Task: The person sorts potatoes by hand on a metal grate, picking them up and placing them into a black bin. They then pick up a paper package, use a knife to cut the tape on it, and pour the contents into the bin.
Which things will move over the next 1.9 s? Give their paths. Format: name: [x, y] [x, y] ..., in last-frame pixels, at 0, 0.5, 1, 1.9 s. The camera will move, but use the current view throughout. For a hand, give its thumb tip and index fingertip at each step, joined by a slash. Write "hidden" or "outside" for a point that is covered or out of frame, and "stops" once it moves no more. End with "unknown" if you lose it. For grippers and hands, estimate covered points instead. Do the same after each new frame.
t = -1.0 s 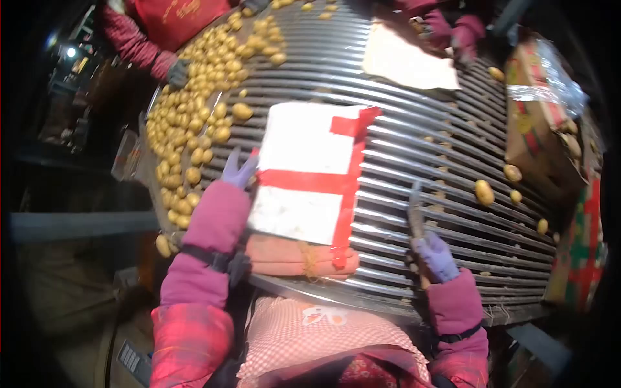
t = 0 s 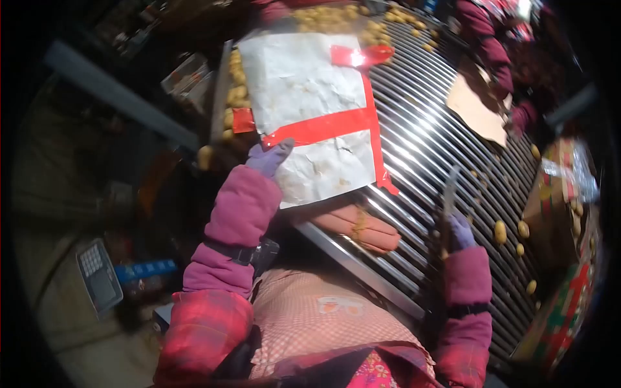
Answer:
white paper package with red tape: [312, 116] [97, 244] [165, 274] [178, 250]
knife: [449, 204] [323, 179] [267, 170] hidden
left hand: [284, 148]/[275, 147] [115, 261]/[112, 264] [177, 296]/[179, 299] [186, 251]/[183, 254]
right hand: [447, 213]/[443, 212] [323, 195]/[325, 191] [262, 175]/[266, 172] [289, 170]/[291, 167]

